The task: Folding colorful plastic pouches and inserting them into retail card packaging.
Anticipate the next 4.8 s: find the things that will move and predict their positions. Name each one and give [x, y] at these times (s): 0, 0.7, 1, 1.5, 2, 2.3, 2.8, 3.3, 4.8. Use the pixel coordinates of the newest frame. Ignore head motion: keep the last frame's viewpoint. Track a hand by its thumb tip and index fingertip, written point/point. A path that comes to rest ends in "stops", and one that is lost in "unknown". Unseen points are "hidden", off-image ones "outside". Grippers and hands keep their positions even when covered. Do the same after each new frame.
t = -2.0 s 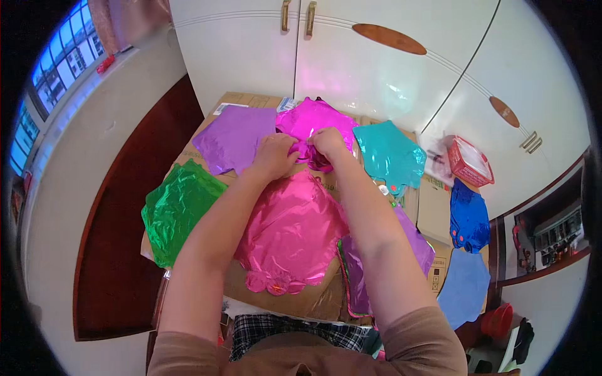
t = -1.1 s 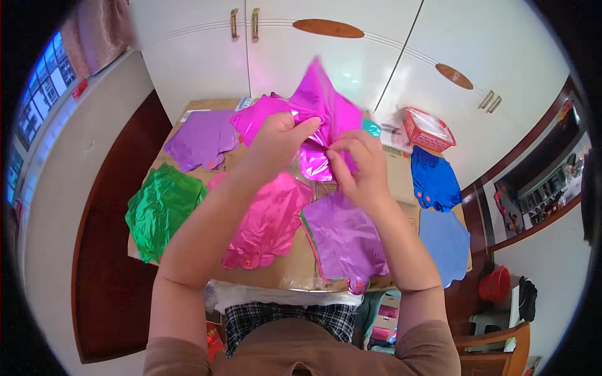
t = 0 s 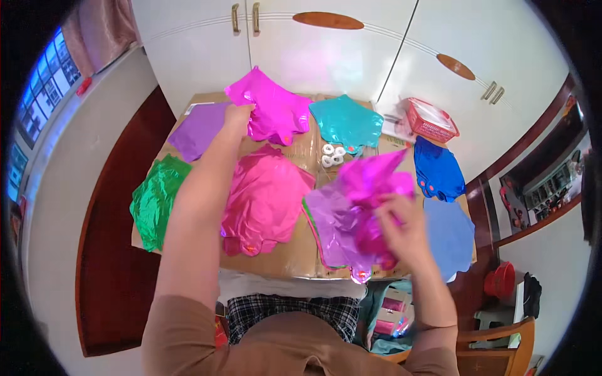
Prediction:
magenta foil star pouch: [376, 202] [353, 213] [355, 221] [345, 225] stops
teal foil star pouch: [346, 122] [346, 122] [346, 122] [346, 114] [348, 115] [348, 116] [349, 115] [352, 114] [459, 110]
left hand: [253, 103]/[249, 102] [321, 190]/[323, 171] [323, 222]/[326, 208] [326, 135]/[326, 127] [328, 139]/[325, 128] [329, 127]/[323, 116] [333, 122]/[330, 117] [337, 113]/[331, 113] [335, 135]/[334, 126]
right hand: [380, 211]/[383, 212] [342, 233]/[355, 212] [346, 132]/[355, 135] [334, 129]/[340, 128] [335, 128]/[341, 129] [337, 127]/[340, 126] [342, 124]/[343, 125] [345, 121]/[345, 120] [466, 109]/[461, 105]

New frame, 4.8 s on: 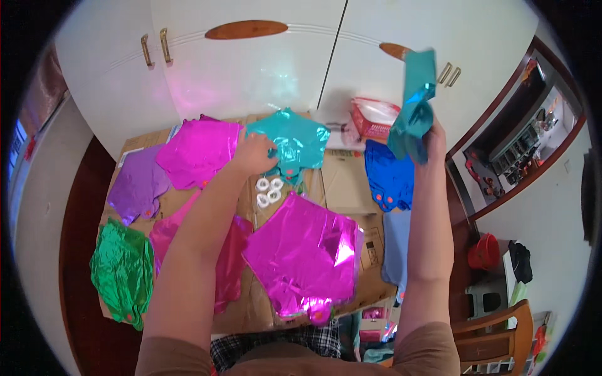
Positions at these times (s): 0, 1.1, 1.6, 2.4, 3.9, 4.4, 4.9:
teal foil star pouch: [414, 108] [311, 267] [315, 265] [257, 285] stops
dark blue foil star pouch: [388, 176] [388, 176] [398, 171] [398, 172] [393, 166] [489, 175] [313, 246]
left hand: [274, 160]/[272, 148] [285, 273]/[287, 261] [286, 274]/[288, 263] [320, 232]/[322, 223] [374, 183]/[376, 173] [377, 181]/[379, 172] [270, 200]/[269, 189]
right hand: [423, 107]/[416, 102] [342, 222]/[345, 225] [378, 175]/[392, 173] [387, 171]/[393, 173] [404, 163]/[401, 165] [496, 175]/[490, 168] [300, 274]/[308, 274]

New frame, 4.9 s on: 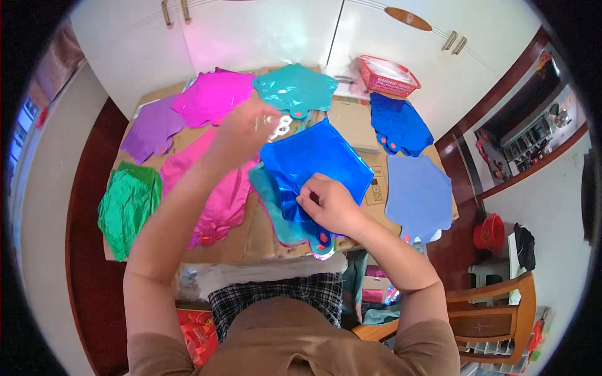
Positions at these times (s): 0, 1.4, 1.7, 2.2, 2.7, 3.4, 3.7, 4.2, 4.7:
dark blue foil star pouch: [315, 169] [304, 181] [304, 181] [304, 181] [304, 181] [304, 181] hidden hidden hidden
light blue foil star pouch: [419, 195] [418, 194] [494, 183] [349, 185] [304, 194] [307, 193] [305, 217] [309, 224] [305, 234]
stack of multicolored foil pouches: [303, 193] [303, 193] [303, 193] [303, 193] [303, 193] [307, 196] [305, 216] [309, 224] [305, 234]
left hand: [275, 123]/[275, 115] [389, 191]/[391, 184] [389, 192]/[392, 182] [272, 149]/[273, 138] [310, 253]/[310, 239] [296, 291]/[298, 281] [303, 270]/[322, 265] [326, 270]/[329, 277] [339, 277]/[344, 283]
right hand: [302, 199]/[310, 200] [410, 176]/[409, 180] [513, 178]/[506, 169] [346, 171]/[347, 172] [339, 156]/[347, 154] [344, 169]/[347, 160] [346, 190]/[346, 186] [343, 189]/[351, 179] [289, 163]/[311, 158]

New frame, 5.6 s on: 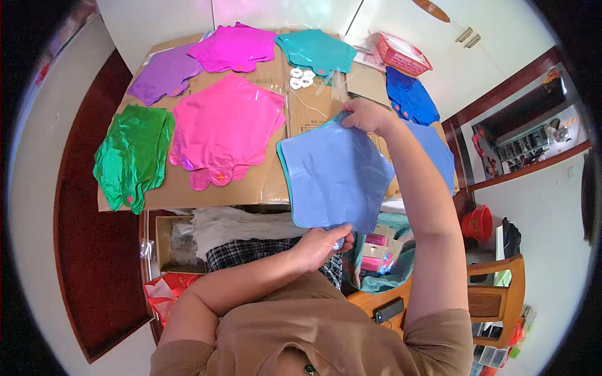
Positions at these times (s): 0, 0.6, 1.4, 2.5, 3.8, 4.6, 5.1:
light blue foil star pouch: [334, 176] [333, 178] [339, 179] [337, 174] [336, 167] stops
stack of multicolored foil pouches: [334, 176] [334, 178] [339, 179] [339, 174] [338, 166] stops
left hand: [347, 224]/[352, 234] [346, 228]/[352, 234] [348, 225]/[352, 232] [347, 219]/[349, 226] [343, 215]/[346, 222] stops
right hand: [345, 126]/[341, 118] [339, 113]/[346, 114] [351, 125]/[343, 122] [348, 123]/[339, 120] [343, 119]/[335, 116] stops

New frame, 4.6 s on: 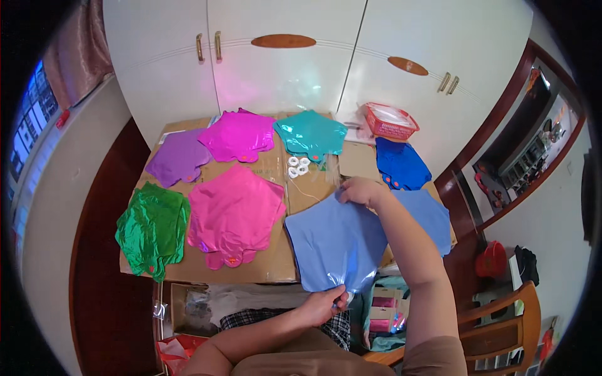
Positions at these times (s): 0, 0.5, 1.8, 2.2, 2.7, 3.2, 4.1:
right hand: [342, 202]/[341, 198] [340, 198]/[339, 195] [328, 186]/[340, 187] [329, 189]/[332, 191] [341, 194]/[335, 194] [339, 190]/[333, 190] [305, 232]/[298, 229]

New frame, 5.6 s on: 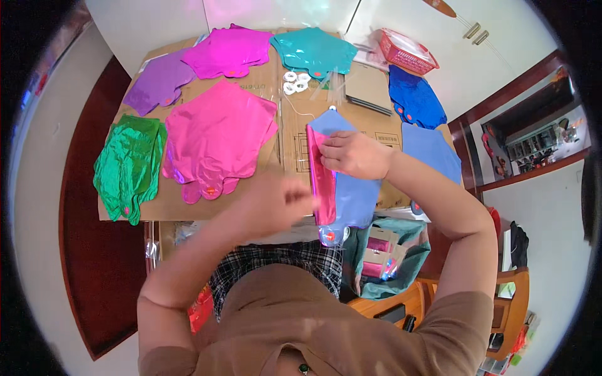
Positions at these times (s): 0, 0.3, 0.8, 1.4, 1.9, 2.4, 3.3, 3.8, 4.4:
light blue foil star pouch: [350, 183] [348, 183] [347, 188] [346, 190] [343, 186] [336, 183] [338, 184] [343, 183] [343, 184]
left hand: [314, 212]/[305, 203] [313, 176]/[314, 154] [315, 184]/[316, 154] [322, 246]/[306, 221] [340, 222]/[345, 223] [338, 213]/[339, 223] stops
right hand: [338, 168]/[328, 160] [333, 165]/[327, 160] [340, 169]/[329, 159] [336, 169]/[330, 161] [335, 163]/[332, 157] [308, 154]/[300, 148] [327, 173]/[313, 163] [330, 167]/[321, 158] [330, 168]/[327, 160]

